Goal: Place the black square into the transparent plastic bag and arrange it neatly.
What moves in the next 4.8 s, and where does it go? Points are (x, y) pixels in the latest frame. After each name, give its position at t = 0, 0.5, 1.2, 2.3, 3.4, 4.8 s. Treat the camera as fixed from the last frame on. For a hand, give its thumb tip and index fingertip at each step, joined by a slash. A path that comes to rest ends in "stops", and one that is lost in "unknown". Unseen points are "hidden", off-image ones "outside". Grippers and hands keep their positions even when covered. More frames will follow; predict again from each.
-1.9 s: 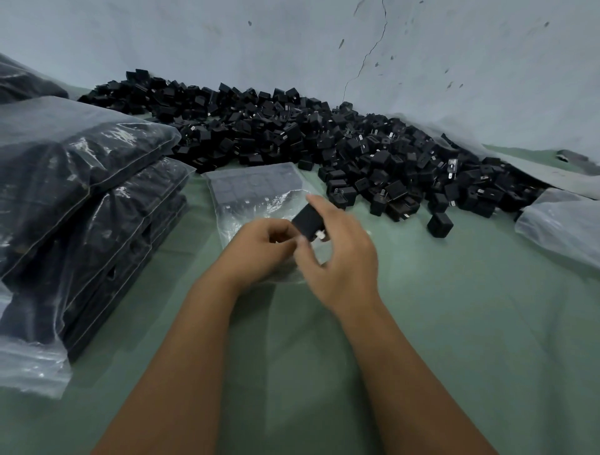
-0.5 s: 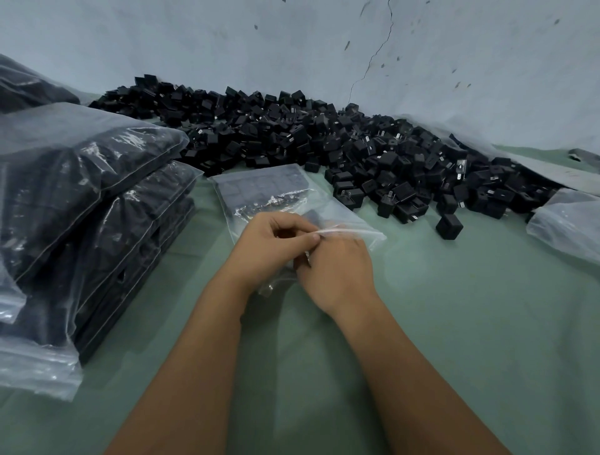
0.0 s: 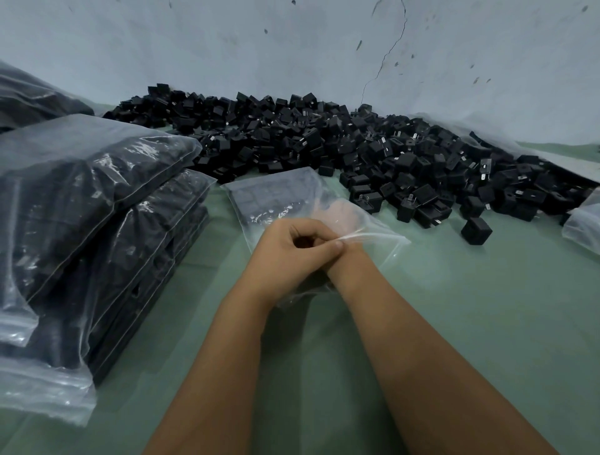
black cube plug adapter: (475, 231) (475, 231) (478, 228) (326, 251) (318, 258) (281, 248)
left hand: (342, 244)/(343, 246) (331, 239)/(335, 244) (328, 243)/(332, 260) (315, 234)/(321, 243) (327, 230)/(331, 226) (230, 244)/(223, 216)
right hand: (300, 227)/(299, 212) (322, 253)/(320, 256) (456, 239)/(462, 221) (320, 259)/(321, 230) (299, 260)/(317, 253) (298, 281)/(286, 268)

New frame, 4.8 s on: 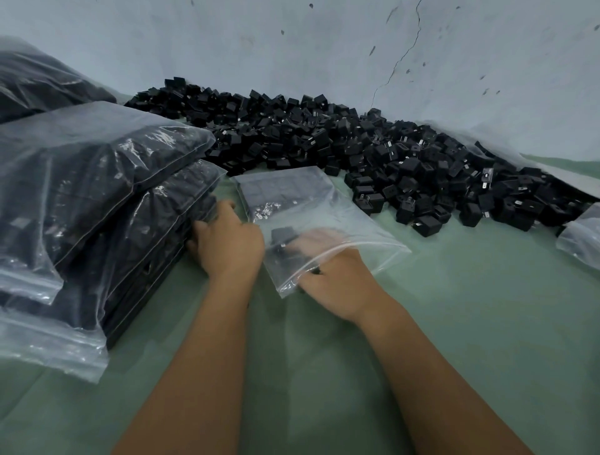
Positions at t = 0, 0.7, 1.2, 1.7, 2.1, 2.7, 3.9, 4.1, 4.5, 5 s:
transparent zip bag: (307, 225) (302, 223) (295, 223) (308, 228) (307, 226) (299, 224) (300, 221) (301, 221) (303, 224) (304, 225)
black cube plug adapter: (284, 238) (267, 229) (258, 220) hidden hidden hidden hidden hidden hidden hidden
black cube plug adapter: (427, 225) (427, 225) (427, 225) (427, 225) (420, 234) (365, 188) (312, 241) (298, 235) (291, 239) (282, 234)
left hand: (236, 232)/(231, 206) (254, 216)/(238, 208) (259, 219)/(238, 205) (306, 242)/(317, 240) (351, 277)/(345, 262) (328, 250)/(332, 254) (232, 191)/(248, 185) (238, 190)/(251, 187) (248, 196)/(252, 193) (242, 201)/(251, 204)
right hand: (298, 270)/(287, 259) (275, 236)/(263, 231) (377, 217)/(364, 222) (412, 238)/(411, 216) (412, 233)/(410, 225) (364, 204)/(372, 180) (317, 253)/(319, 256) (306, 253)/(301, 250) (294, 250)/(287, 244) (283, 237)/(276, 239)

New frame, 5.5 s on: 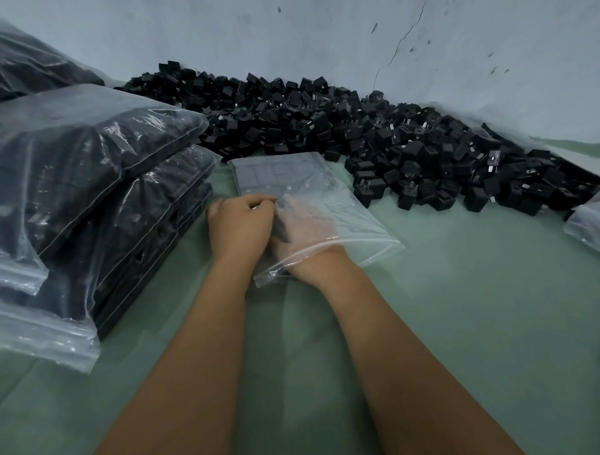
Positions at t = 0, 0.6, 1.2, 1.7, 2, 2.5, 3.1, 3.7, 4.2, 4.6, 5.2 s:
transparent zip bag: (304, 212) (304, 212) (303, 207) (303, 218) (305, 217) (305, 216) (301, 213) (293, 204) (302, 208) (304, 213) (301, 214)
black cube plug adapter: (408, 196) (408, 196) (408, 196) (408, 196) (399, 197) (408, 196) (411, 203) (319, 234) (313, 240) (311, 246) (312, 219)
left hand: (263, 204)/(278, 196) (249, 198)/(256, 201) (271, 207)/(283, 200) (278, 209)/(283, 200) (299, 219)/(313, 203) (305, 229)/(316, 213) (343, 258)/(340, 217) (305, 222)/(308, 229) (318, 219)/(325, 215) (229, 170)/(260, 172) (250, 175)/(277, 173)
right hand: (267, 231)/(266, 221) (262, 235)/(263, 218) (287, 231)/(291, 245) (444, 193)/(433, 194) (393, 198)/(386, 184) (389, 204)/(400, 185) (404, 196)/(426, 187) (317, 243)/(324, 225) (319, 245)/(319, 231) (304, 246)/(312, 259) (303, 248)/(313, 264)

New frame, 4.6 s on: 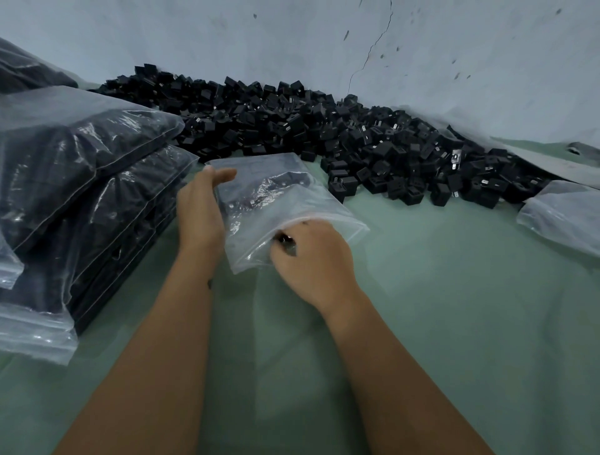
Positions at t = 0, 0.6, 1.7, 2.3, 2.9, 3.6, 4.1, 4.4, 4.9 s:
transparent zip bag: (278, 208) (276, 210) (280, 210) (269, 202) (270, 205) (273, 206) (269, 197) (274, 198) (278, 208)
black cube plug adapter: (286, 240) (286, 215) (267, 215) hidden hidden hidden hidden hidden hidden
black cube plug adapter: (337, 190) (337, 190) (337, 190) (336, 192) (335, 193) (369, 204) (298, 228) (288, 227) (296, 228)
left hand: (205, 169)/(235, 171) (226, 173)/(252, 172) (244, 182)/(268, 185) (270, 212)/(277, 202) (297, 231)/(310, 232) (308, 242)/(311, 239) (283, 214)/(287, 221) (287, 207)/(293, 205) (214, 171)/(243, 177)
right hand: (278, 239)/(286, 251) (278, 242)/(289, 257) (262, 219)/(259, 226) (279, 190)/(293, 213) (329, 205)/(326, 184) (353, 200)/(371, 175) (289, 228)/(292, 215) (308, 239)/(294, 223) (308, 243)/(308, 250)

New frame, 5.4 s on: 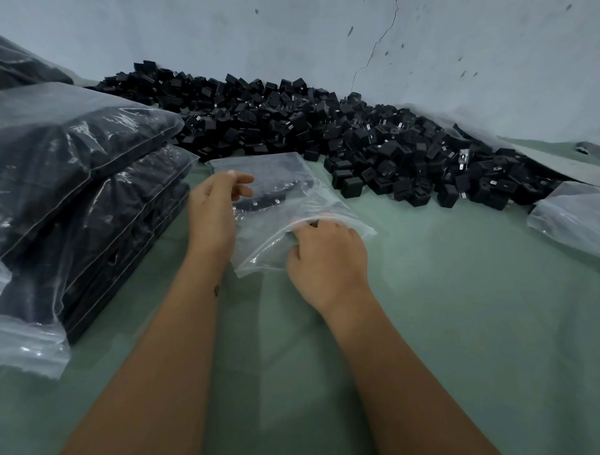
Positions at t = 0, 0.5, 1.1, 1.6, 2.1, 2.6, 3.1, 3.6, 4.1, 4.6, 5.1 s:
transparent zip bag: (283, 210) (281, 210) (282, 210) (283, 210) (281, 212) (279, 206) (278, 205) (273, 206) (274, 200) (273, 202) (278, 201)
black cube plug adapter: (302, 225) (303, 220) (295, 206) (290, 213) hidden hidden hidden hidden hidden hidden hidden
black cube plug adapter: hidden hidden hidden hidden hidden hidden (372, 184) (362, 192) (299, 232) (297, 227) (303, 222)
left hand: (228, 175)/(253, 179) (230, 174)/(251, 178) (233, 176)/(252, 179) (278, 208)/(289, 205) (276, 227)/(285, 227) (326, 245)/(332, 219) (341, 257)/(333, 220) (322, 233)/(329, 218) (294, 200)/(300, 198) (300, 203)/(309, 200) (307, 208)/(313, 202)
right hand: (298, 243)/(294, 239) (298, 227)/(294, 226) (290, 216)/(286, 213) (290, 222)/(288, 228) (357, 201)/(348, 197) (351, 200)/(347, 177) (356, 190)/(368, 169) (344, 196)/(368, 174) (311, 240)/(310, 226) (297, 241)/(299, 231) (286, 247)/(295, 209)

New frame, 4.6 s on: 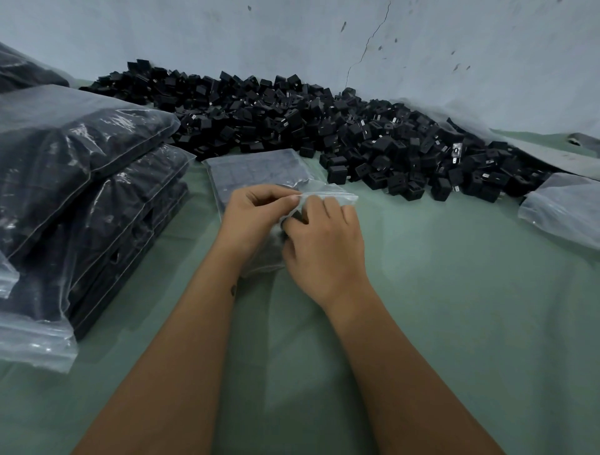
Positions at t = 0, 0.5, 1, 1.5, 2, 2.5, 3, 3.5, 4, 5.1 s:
transparent zip bag: (270, 199) (275, 198) (279, 210) (277, 209) (278, 207) (280, 205) (280, 207) (279, 210) (282, 208) (272, 202)
black cube plug adapter: (293, 223) (300, 218) (306, 214) (308, 210) (317, 200) (306, 195) hidden hidden hidden hidden
black cube plug adapter: hidden hidden hidden hidden hidden hidden hidden (381, 179) (378, 187) (319, 225)
left hand: (296, 200)/(304, 196) (303, 204)/(309, 198) (211, 168)/(238, 178) (209, 170)/(236, 178) (213, 171)/(239, 179) (216, 172)/(238, 179) (256, 186)/(267, 179) (285, 234)/(301, 231) (285, 226)/(300, 230) (292, 222)/(297, 230)
right hand: (294, 237)/(296, 227) (284, 243)/(292, 205) (287, 242)/(302, 238) (288, 238)/(300, 252) (289, 230)/(295, 231) (292, 214)/(296, 225) (292, 228)/(299, 245) (381, 186)/(388, 155) (372, 195)/(382, 173) (316, 222)/(311, 218)

